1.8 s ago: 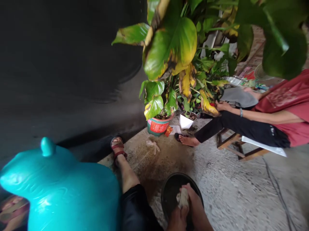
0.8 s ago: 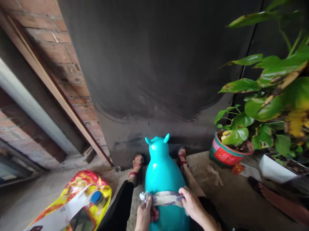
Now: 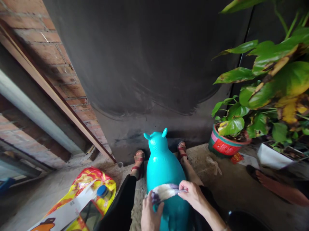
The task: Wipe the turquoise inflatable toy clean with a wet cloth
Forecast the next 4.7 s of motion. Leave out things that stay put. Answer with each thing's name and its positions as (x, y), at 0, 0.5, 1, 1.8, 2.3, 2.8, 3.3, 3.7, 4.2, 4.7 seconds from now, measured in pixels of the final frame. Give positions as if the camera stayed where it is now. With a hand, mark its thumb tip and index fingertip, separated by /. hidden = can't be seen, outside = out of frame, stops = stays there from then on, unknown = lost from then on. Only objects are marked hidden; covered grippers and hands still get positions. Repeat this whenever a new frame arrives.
white and purple striped cloth: (166, 192) (169, 194) (173, 204) (177, 202) (166, 164) (164, 183) (162, 169) (164, 177) (165, 187) (166, 187)
left hand: (159, 202)/(150, 191) (159, 201)/(161, 199) (160, 212)/(159, 211) (155, 192)/(154, 201) (154, 173)/(155, 173) (156, 194)/(155, 184) (161, 173)/(156, 165) (151, 155)/(149, 153) (149, 158)/(146, 155) (163, 199)/(159, 188)
right hand: (181, 194)/(182, 194) (186, 195)/(183, 194) (189, 190)/(186, 193) (189, 189)/(187, 191) (187, 162)/(184, 167) (172, 177)/(172, 166) (164, 164)/(165, 155) (169, 155)/(171, 152) (171, 152)/(173, 150) (169, 197)/(171, 182)

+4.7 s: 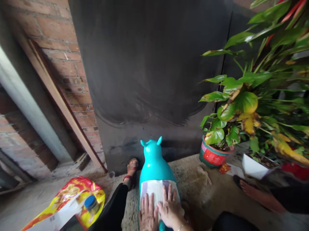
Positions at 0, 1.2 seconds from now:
white and purple striped cloth: (158, 195) (157, 185)
left hand: (155, 207)/(151, 197) (152, 191)/(150, 183)
right hand: (161, 205)/(164, 189) (162, 183)/(164, 174)

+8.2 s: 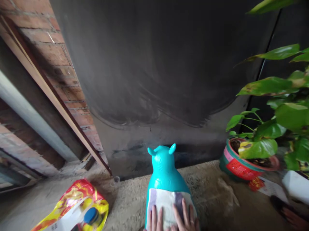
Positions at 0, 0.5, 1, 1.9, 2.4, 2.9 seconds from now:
white and purple striped cloth: hidden (165, 195) (165, 200) (172, 228) (172, 230) outside

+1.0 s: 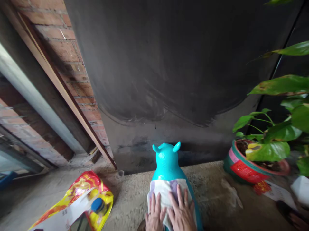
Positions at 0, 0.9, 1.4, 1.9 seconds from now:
white and purple striped cloth: (167, 196) (173, 223) (174, 225) outside
right hand: (171, 208)/(168, 192) outside outside outside

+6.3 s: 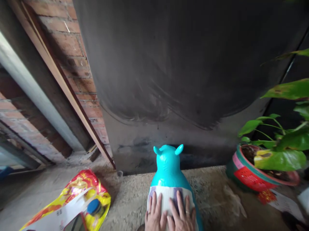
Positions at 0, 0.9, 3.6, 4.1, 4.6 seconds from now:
white and purple striped cloth: (168, 201) (166, 208) (168, 199) (173, 211) (169, 184)
left hand: (162, 211)/(160, 196) (162, 219)/(159, 204) (164, 208)/(159, 195) unknown
right hand: (169, 214)/(168, 199) outside/(160, 214) (173, 206)/(172, 191) (177, 223)/(184, 209) (172, 187)/(179, 174)

